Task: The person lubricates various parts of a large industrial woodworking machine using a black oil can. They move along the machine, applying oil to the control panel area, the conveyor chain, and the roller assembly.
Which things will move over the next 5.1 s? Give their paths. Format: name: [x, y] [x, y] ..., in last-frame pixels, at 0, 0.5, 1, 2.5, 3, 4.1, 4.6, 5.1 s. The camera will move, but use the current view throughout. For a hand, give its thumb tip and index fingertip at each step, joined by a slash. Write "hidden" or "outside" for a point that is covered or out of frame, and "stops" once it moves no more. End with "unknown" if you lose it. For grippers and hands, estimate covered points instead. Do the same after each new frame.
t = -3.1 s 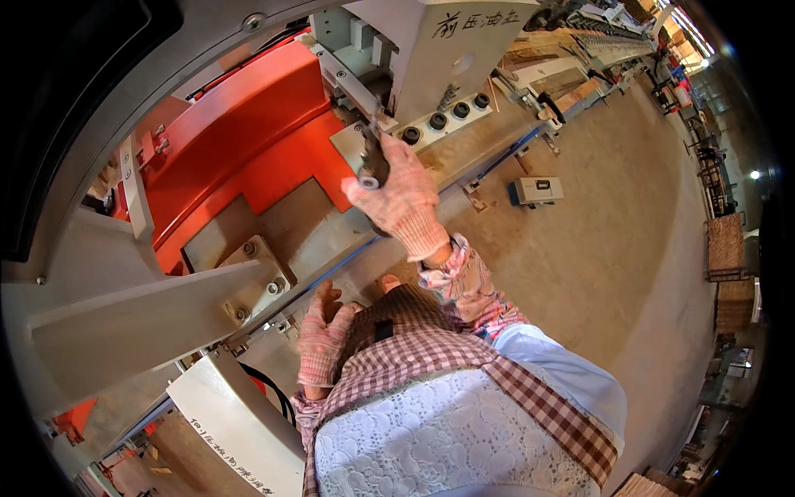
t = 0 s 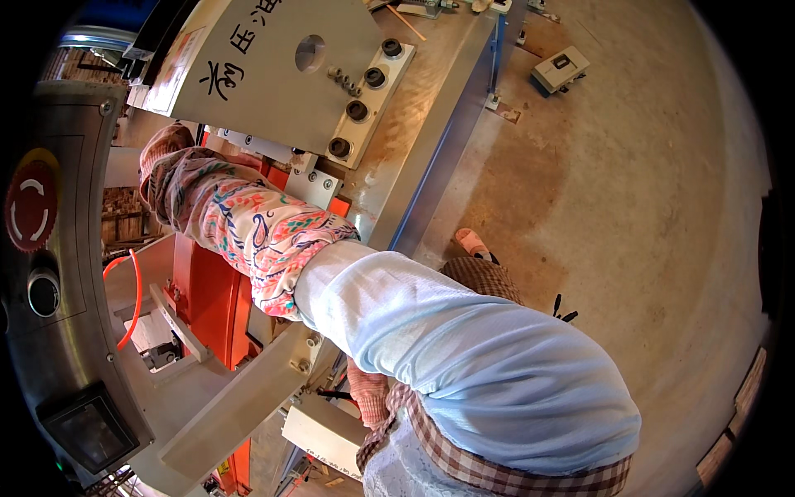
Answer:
black oil can: hidden hidden hidden [479, 213] [626, 98] outside outside outside

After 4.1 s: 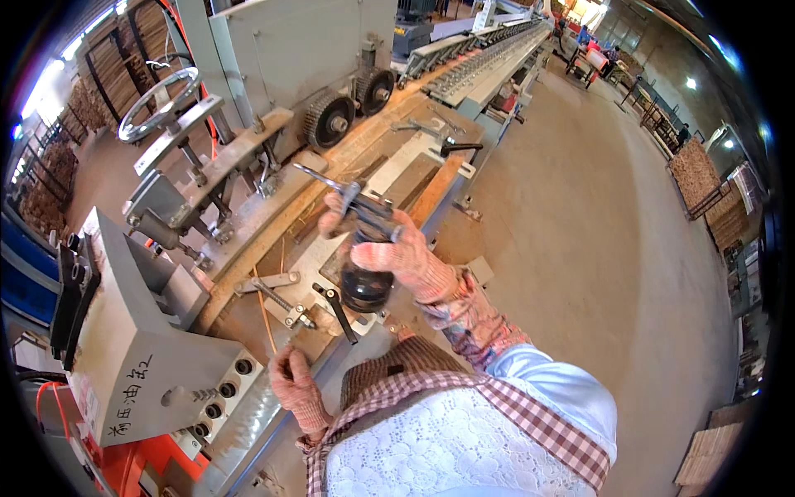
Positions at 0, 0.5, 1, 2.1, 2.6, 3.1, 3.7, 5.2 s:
black oil can: [369, 258] [363, 213] [317, 165] [276, 162] [271, 170] [278, 163] [249, 179] [233, 157]
left hand: [295, 354]/[291, 348] [284, 334]/[283, 333] [297, 335]/[292, 333] [301, 331]/[295, 329] [302, 333]/[295, 327] [304, 332]/[297, 329] [297, 345]/[291, 344] [299, 347]/[289, 348]
right hand: [362, 254]/[335, 201] [352, 206]/[327, 177] [302, 153]/[281, 134] [257, 140]/[250, 143] [248, 156]/[246, 153] [260, 139]/[255, 145] [225, 171]/[213, 178] [203, 144]/[191, 163]

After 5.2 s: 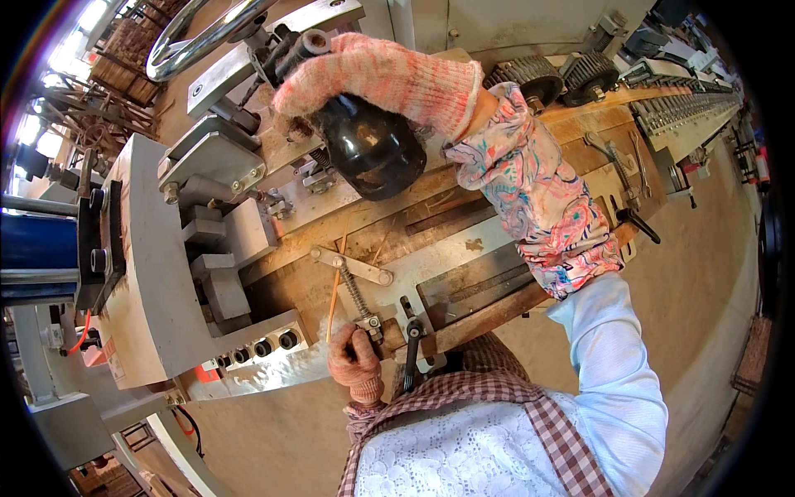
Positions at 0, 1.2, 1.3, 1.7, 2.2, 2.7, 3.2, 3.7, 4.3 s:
black oil can: [354, 127] [351, 142] [348, 157] [490, 294] [588, 474] outside [622, 464] [698, 390] [744, 290]
left hand: [356, 332]/[346, 326] [356, 328]/[351, 323] [355, 328]/[351, 323] [348, 322]/[343, 313] [347, 310]/[333, 293] [528, 423]/[524, 398] [601, 475]/[623, 445] [678, 407]/[689, 378] [734, 310]/[736, 280]
right hand: [302, 89]/[275, 116] [301, 121]/[277, 131] [287, 118]/[266, 131] [503, 291]/[466, 218] [598, 486]/[626, 439] outside/[624, 477] [629, 481]/[650, 448] [709, 399]/[718, 372] [753, 292]/[751, 268]

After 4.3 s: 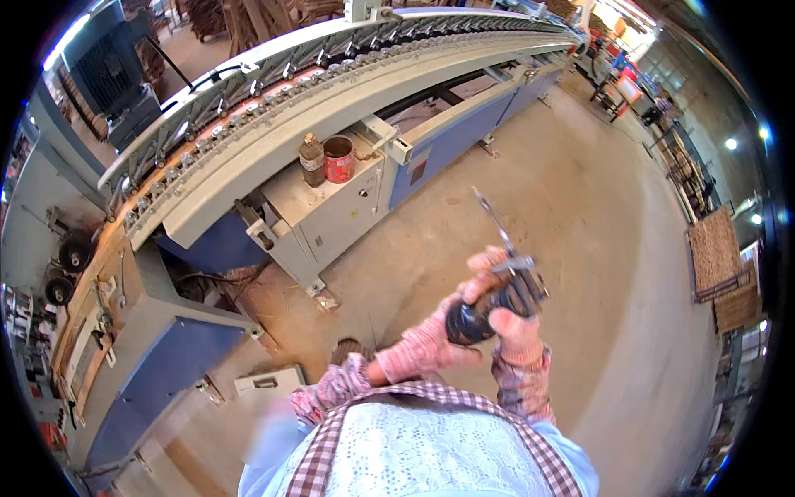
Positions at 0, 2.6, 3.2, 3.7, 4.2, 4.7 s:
black oil can: [488, 311] [374, 84] [421, 79] [430, 84] [423, 75] [422, 79]
left hand: [474, 361]/[472, 295] [333, 96]/[324, 107] [335, 95]/[328, 105] [339, 94]/[332, 101] [342, 93]/[336, 99] [344, 91]/[340, 96]
right hand: [494, 315]/[489, 252] [352, 80]/[368, 63] [414, 79]/[399, 71] [426, 85]/[405, 73] [425, 73]/[403, 66] [421, 75]/[402, 69]

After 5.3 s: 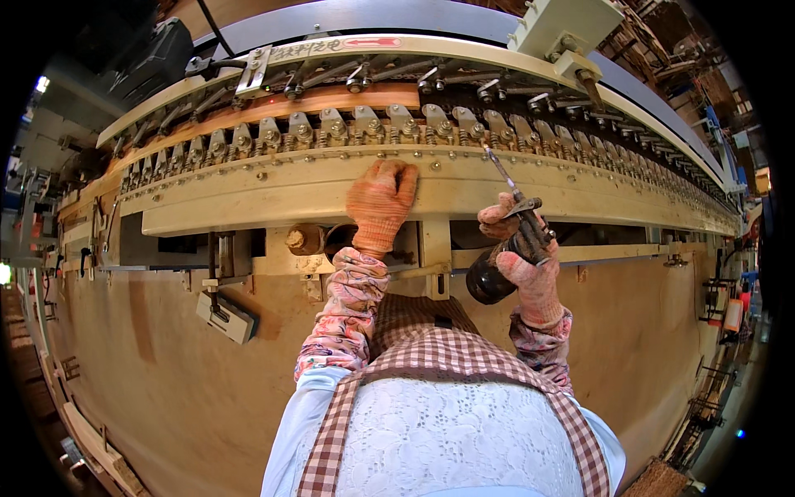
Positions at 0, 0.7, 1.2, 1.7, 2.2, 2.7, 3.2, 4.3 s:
black oil can: [507, 260] [502, 240] [501, 234] [483, 179] [485, 146] [460, 142] [447, 135] [460, 137]
left hand: [412, 170]/[404, 169] [414, 167]/[406, 168] [418, 169]/[409, 167] [413, 171]/[403, 169] [417, 169]/[406, 171] [436, 192]/[416, 169] [460, 180]/[425, 137] [476, 190]/[436, 147]
right hand: [515, 246]/[507, 201] [501, 225]/[494, 181] [499, 215]/[492, 169] [471, 157]/[461, 127] [472, 117]/[457, 95] [448, 113]/[442, 102] [435, 104]/[431, 103] [458, 106]/[451, 100]

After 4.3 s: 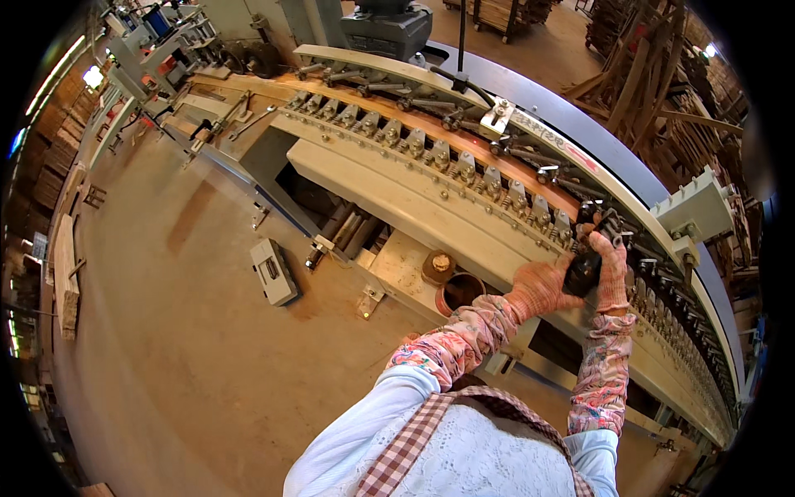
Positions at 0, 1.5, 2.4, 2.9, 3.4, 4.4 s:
black oil can: [589, 261] [568, 272] [580, 272] [584, 259] stops
right hand: [602, 238]/[597, 230] [570, 241]/[584, 227] [583, 250]/[585, 240] [588, 226]/[584, 225] [587, 222]/[580, 222] [588, 221]/[581, 219]

